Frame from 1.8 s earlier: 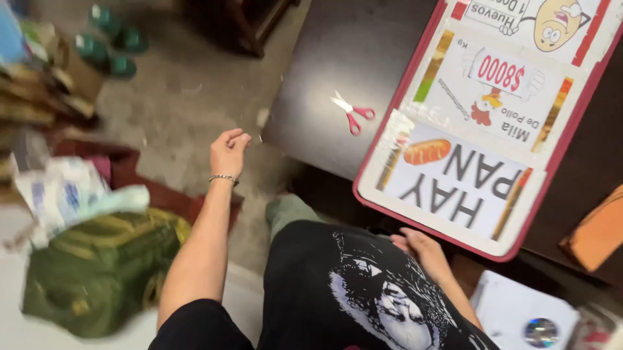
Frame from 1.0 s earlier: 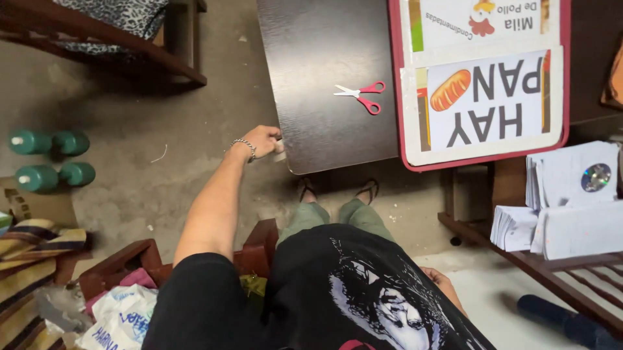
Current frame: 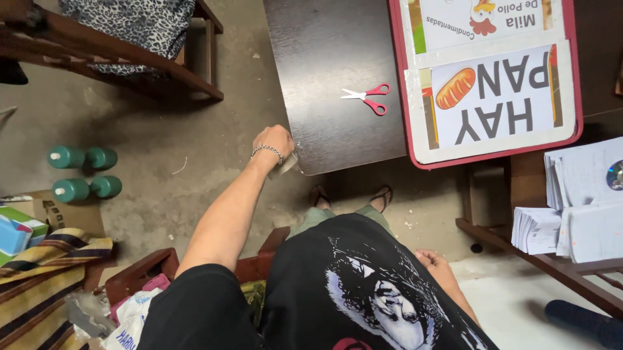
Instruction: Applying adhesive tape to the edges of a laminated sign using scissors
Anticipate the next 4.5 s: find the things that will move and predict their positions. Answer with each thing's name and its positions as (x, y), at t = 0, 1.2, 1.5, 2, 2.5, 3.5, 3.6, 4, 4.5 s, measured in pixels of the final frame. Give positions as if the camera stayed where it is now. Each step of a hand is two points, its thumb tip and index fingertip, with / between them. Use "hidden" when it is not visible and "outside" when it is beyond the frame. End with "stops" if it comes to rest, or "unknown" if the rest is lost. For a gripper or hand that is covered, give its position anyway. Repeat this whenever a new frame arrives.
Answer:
roll of clear tape: (285, 162) (365, 192) (403, 165) (508, 94) (426, 91) (400, 260) (391, 276) (360, 306) (366, 295)
left hand: (286, 141)/(288, 148) (376, 204)/(368, 164) (402, 191)/(412, 154) (497, 114)/(504, 83) (428, 106)/(426, 83) (409, 247)/(402, 235) (396, 267)/(395, 252) (366, 293)/(365, 281) (376, 284)/(374, 273)
right hand: (417, 254)/(414, 255) (386, 182)/(386, 181) (435, 160)/(435, 163) (538, 84)/(539, 87) (565, 67)/(566, 65) (423, 97)/(422, 87) (396, 120)/(393, 110) (352, 163)/(357, 159) (353, 153)/(357, 149)

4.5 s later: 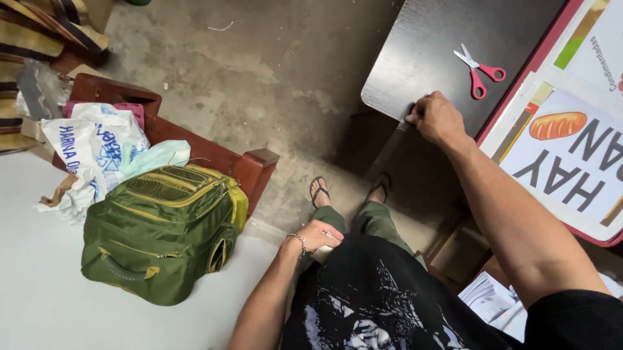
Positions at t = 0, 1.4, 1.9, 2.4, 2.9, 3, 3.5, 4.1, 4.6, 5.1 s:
red-handled scissors: (477, 68) (475, 71) (453, 122) (378, 252) (371, 243) (370, 243) (367, 243) (363, 256) (444, 94) (440, 59)
roll of clear tape: (322, 250) (337, 255) (339, 258) (336, 259) (336, 258) (335, 258) (334, 258) (325, 268) (314, 267) (341, 259)
left hand: (338, 246)/(342, 237) (347, 249)/(353, 240) (350, 249)/(353, 242) (350, 253)/(351, 241) (348, 253)/(350, 241) (347, 253)/(349, 242) (346, 252)/(348, 240) (342, 265)/(344, 252) (326, 257)/(325, 246) (350, 250)/(352, 243)
right hand: (409, 119)/(416, 118) (480, 83)/(483, 76) (454, 137)/(456, 139) (384, 266)/(375, 256) (378, 258)/(369, 248) (378, 258)/(369, 248) (375, 258)/(365, 248) (370, 269)/(363, 261) (442, 116)/(459, 102) (456, 76)/(461, 77)

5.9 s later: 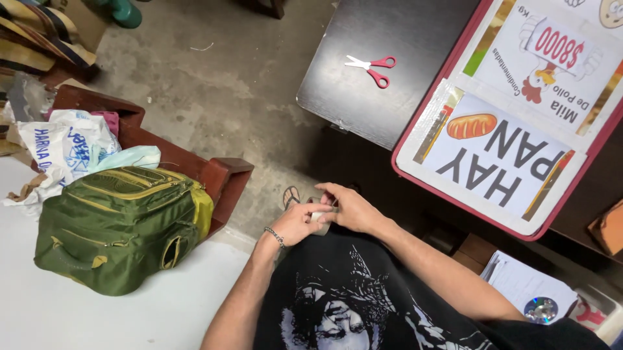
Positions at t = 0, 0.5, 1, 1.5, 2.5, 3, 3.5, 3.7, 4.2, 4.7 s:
roll of clear tape: (320, 222) (339, 222) (358, 222) (350, 212) (391, 172) (408, 154) (335, 195) (308, 210) (243, 245) (238, 240)
left hand: (320, 226)/(330, 207) (339, 225)/(346, 204) (355, 227)/(365, 206) (350, 217)/(345, 184) (376, 184)/(390, 160) (411, 185)/(403, 147) (359, 199)/(360, 195) (324, 207)/(327, 201) (257, 234)/(258, 228) (251, 229)/(254, 224)
right hand: (320, 222)/(315, 188) (339, 214)/(335, 190) (361, 212)/(361, 191) (352, 199)/(352, 194) (454, 189)/(456, 187) (542, 221)/(541, 222) (558, 196)/(563, 195) (515, 151)/(519, 150) (322, 107)/(327, 92) (312, 107)/(320, 92)

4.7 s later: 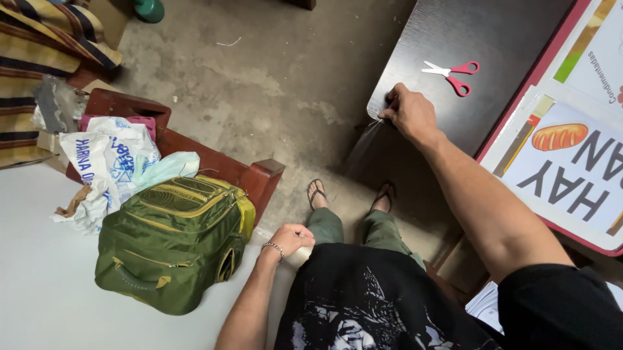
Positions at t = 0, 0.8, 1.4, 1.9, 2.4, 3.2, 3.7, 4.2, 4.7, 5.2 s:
red-handled scissors: (450, 73) (455, 84) (458, 78) (369, 246) (346, 247) (343, 261) (460, 99) (454, 86) stops
roll of clear tape: (300, 254) (305, 252) (315, 256) (318, 256) (318, 258) (298, 283) (316, 271) (321, 277) (369, 245) (389, 243)
left hand: (314, 243)/(314, 237) (318, 242)/(317, 235) (327, 246)/(328, 239) (330, 246)/(328, 237) (331, 248)/(329, 237) (310, 275)/(310, 270) (325, 261)/(326, 256) (330, 267)/(330, 263) (377, 247)/(380, 231) (394, 249)/(396, 239)
right hand: (383, 116)/(392, 100) (476, 98)/(467, 71) (465, 80)/(470, 72) (373, 259)/(368, 251) (352, 260)/(346, 252) (351, 275)/(348, 269) (455, 121)/(475, 114) (458, 95)/(479, 100) (369, 247)/(364, 210) (393, 239)/(391, 212)

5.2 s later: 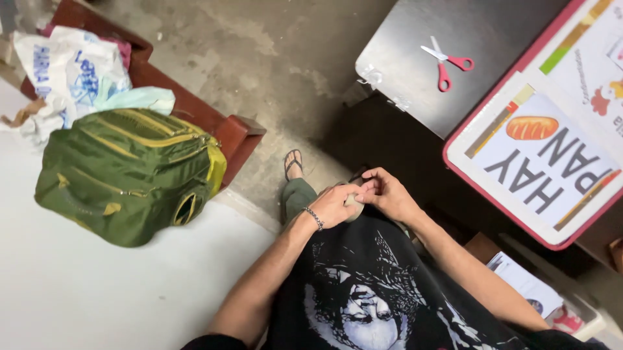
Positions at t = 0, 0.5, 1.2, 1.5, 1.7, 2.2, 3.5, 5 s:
red-handled scissors: (445, 60) (445, 60) (445, 60) (445, 60) (445, 60) (445, 60) (442, 63) (357, 232)
roll of clear tape: (352, 204) (424, 190) (458, 154) (450, 151) (414, 176) (332, 232) (328, 239) (314, 251)
left hand: (357, 208)/(360, 199) (411, 204)/(441, 176) (445, 161)/(457, 146) (442, 159)/(450, 142) (462, 195)/(469, 150) (348, 231)/(346, 218) (342, 234)/(343, 229) (330, 249)/(330, 241)
right hand: (358, 201)/(361, 177) (435, 189)/(438, 185) (550, 232)/(553, 231) (552, 232)/(554, 231) (570, 234)/(575, 234) (482, 121)/(484, 120) (455, 74)/(460, 80) (364, 253)/(356, 243)

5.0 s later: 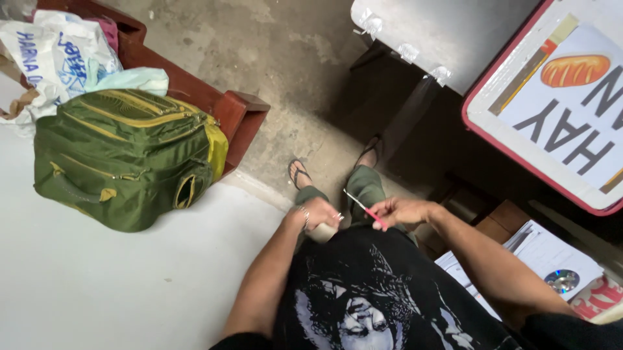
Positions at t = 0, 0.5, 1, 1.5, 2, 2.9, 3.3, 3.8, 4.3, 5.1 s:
red-handled scissors: (367, 209) (385, 212) outside outside outside stops
roll of clear tape: (323, 230) (296, 227) (300, 227) (303, 230) (341, 187) (343, 38) outside outside outside outside
left hand: (340, 228)/(340, 219) (305, 220)/(305, 210) (308, 223)/(308, 212) (309, 226)/(309, 216) (353, 186)/(354, 170) (342, 45)/outside outside outside outside (331, 106)/(329, 101)
right hand: (375, 231)/(366, 221) (383, 228)/(387, 223) outside/(513, 8) (503, 0)/(520, 1) (367, 180)/(368, 129) (352, 36)/(357, 4) outside outside (367, 17)/(367, 15) (381, 215)/(370, 216)

